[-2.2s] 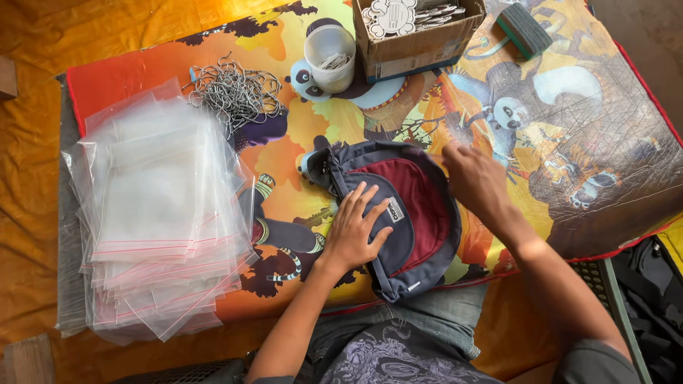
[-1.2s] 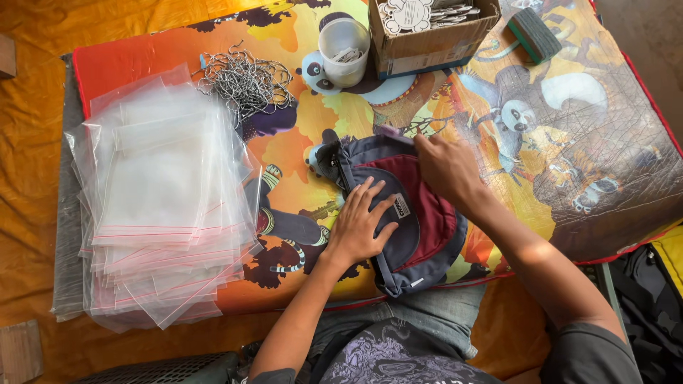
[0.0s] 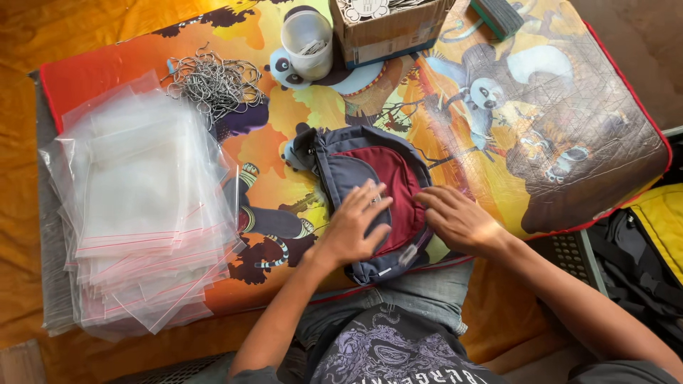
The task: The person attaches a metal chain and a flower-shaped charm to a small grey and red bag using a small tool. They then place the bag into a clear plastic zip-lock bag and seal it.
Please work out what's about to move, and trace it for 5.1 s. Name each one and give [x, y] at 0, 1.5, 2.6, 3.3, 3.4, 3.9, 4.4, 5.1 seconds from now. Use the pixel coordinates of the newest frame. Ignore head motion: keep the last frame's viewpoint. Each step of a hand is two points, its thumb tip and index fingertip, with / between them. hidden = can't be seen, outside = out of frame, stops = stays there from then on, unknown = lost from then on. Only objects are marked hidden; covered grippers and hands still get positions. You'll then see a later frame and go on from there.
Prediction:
grey and red bag: [372, 203] [359, 187] [361, 189] stops
purple toothbrush: [419, 241] [440, 109] [401, 113] [429, 227] [436, 220] [397, 238] [408, 263] [379, 205]
left hand: [390, 228]/[394, 201] [326, 168]/[316, 168] [369, 197]/[363, 162] [370, 200]/[363, 162] [370, 201]/[364, 163] [370, 200]/[365, 164] [363, 195]/[366, 165] [334, 186]/[347, 164]
right hand: [430, 217]/[431, 216] [405, 143]/[425, 136] [401, 117]/[401, 110] [452, 229]/[450, 230] [459, 226]/[456, 224] [418, 232]/[403, 232] [423, 257]/[416, 259] [403, 208]/[395, 206]

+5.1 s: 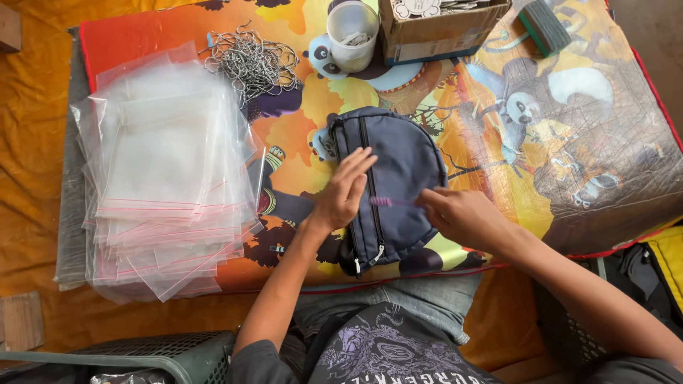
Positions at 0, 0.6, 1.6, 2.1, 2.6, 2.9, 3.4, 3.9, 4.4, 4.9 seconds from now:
purple toothbrush: [406, 203] [386, 190] [392, 224] [377, 199] [373, 212] [375, 210] [381, 148] [377, 140] [375, 146] [373, 147]
left hand: [363, 177]/[378, 157] [353, 186]/[338, 179] [346, 180]/[336, 188] [343, 208]/[332, 216] [338, 206]/[330, 215] [339, 207]/[330, 216] [343, 162]/[338, 174] [335, 144]/[331, 163] [336, 148]/[331, 164] [340, 146]/[335, 162]
right hand: [430, 209]/[421, 206] [404, 195]/[403, 193] [410, 226]/[410, 225] [393, 204]/[390, 204] [387, 214]/[394, 221] [390, 214]/[398, 222] [396, 156]/[394, 149] [390, 147]/[389, 149] [388, 150]/[389, 157] [389, 156]/[396, 156]

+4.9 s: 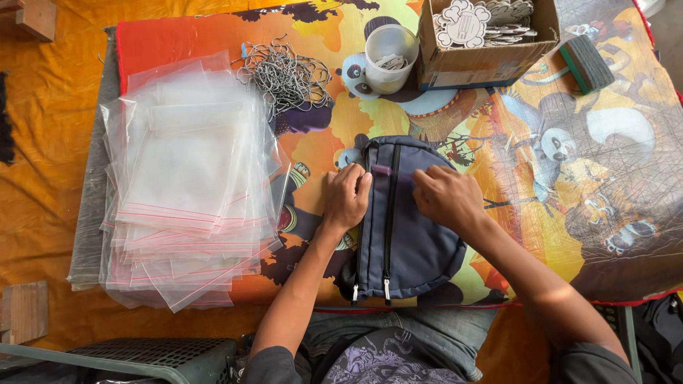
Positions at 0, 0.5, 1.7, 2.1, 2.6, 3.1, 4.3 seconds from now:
grey and red bag: [408, 219] [407, 218] [410, 215] [414, 212] [408, 207] [424, 183] [397, 194]
purple toothbrush: [403, 176] [408, 155] [468, 264] [415, 277] [364, 187] [464, 123] [502, 119]
left hand: [370, 172]/[363, 187] [367, 172]/[361, 187] [395, 204]/[414, 189] [391, 198]/[409, 184] [337, 232]/[354, 218] [334, 227]/[351, 213] [441, 239]/[456, 223]
right hand: [420, 186]/[427, 187] [423, 170]/[421, 169] [491, 279]/[495, 281] [434, 284]/[429, 275] [364, 209]/[384, 201] [441, 184]/[454, 171] [481, 212]/[484, 204]

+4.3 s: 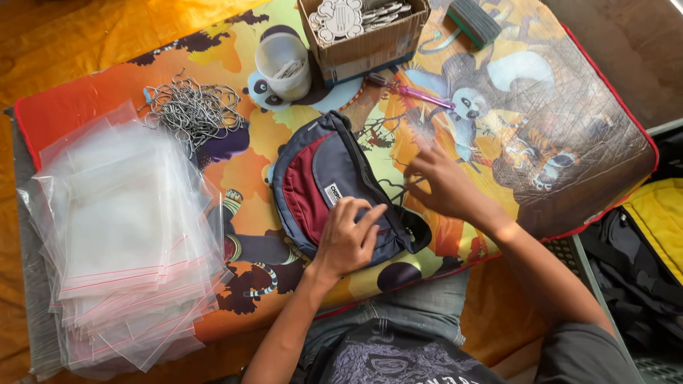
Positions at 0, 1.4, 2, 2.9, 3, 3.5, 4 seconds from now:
small metal chain: hidden hidden hidden hidden hidden [236, 107] [217, 92]
left hand: [376, 226]/[384, 207] [395, 238]/[400, 229] [397, 242]/[407, 228] [310, 176]/[319, 165] [284, 168]/[292, 158] [208, 172]/[215, 163] [201, 160]/[208, 151]
right hand: [409, 188]/[408, 180] [413, 221]/[413, 222] [421, 212]/[409, 204] [351, 170]/[359, 163] [326, 165]/[332, 158] [247, 107]/[243, 102] [209, 90]/[206, 86]

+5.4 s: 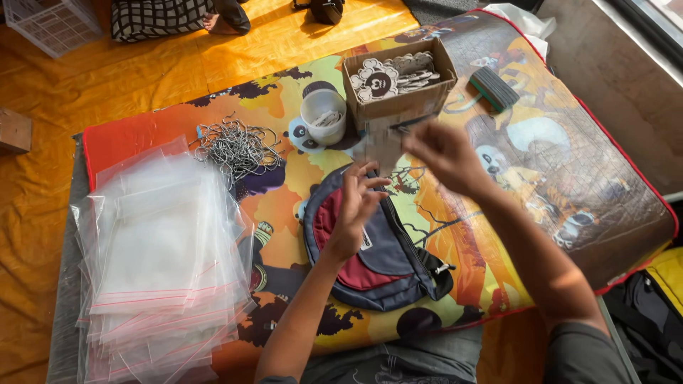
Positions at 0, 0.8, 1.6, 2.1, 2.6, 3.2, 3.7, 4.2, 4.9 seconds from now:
flower-shaped tag: [384, 144] [406, 269] [405, 274] [401, 272] [396, 270] [391, 274] [399, 270] stops
small metal chain: [406, 141] [429, 258] [422, 266] [419, 263] [419, 261] [417, 271] [417, 267] [422, 265] [427, 267]
left hand: [373, 196]/[370, 164] [409, 268]/[404, 261] [410, 274]/[404, 268] [405, 272]/[395, 268] [397, 270]/[388, 264] [388, 275]/[383, 254] [412, 276]/[417, 260] [420, 272]/[418, 269] [426, 274]/[424, 269]
right hand: [404, 145]/[408, 149] [432, 269]/[429, 245] [423, 268]/[418, 265] [424, 267]/[418, 251] [423, 263]/[417, 255] [424, 272]/[421, 264] [424, 272]/[421, 267] [431, 268]/[427, 260] [435, 270]/[437, 269]

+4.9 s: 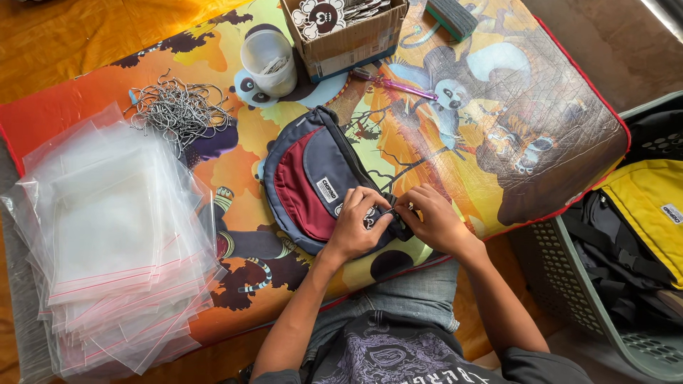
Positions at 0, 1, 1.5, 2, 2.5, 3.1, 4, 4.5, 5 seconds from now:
flower-shaped tag: [365, 217] [350, 214] [350, 214] stops

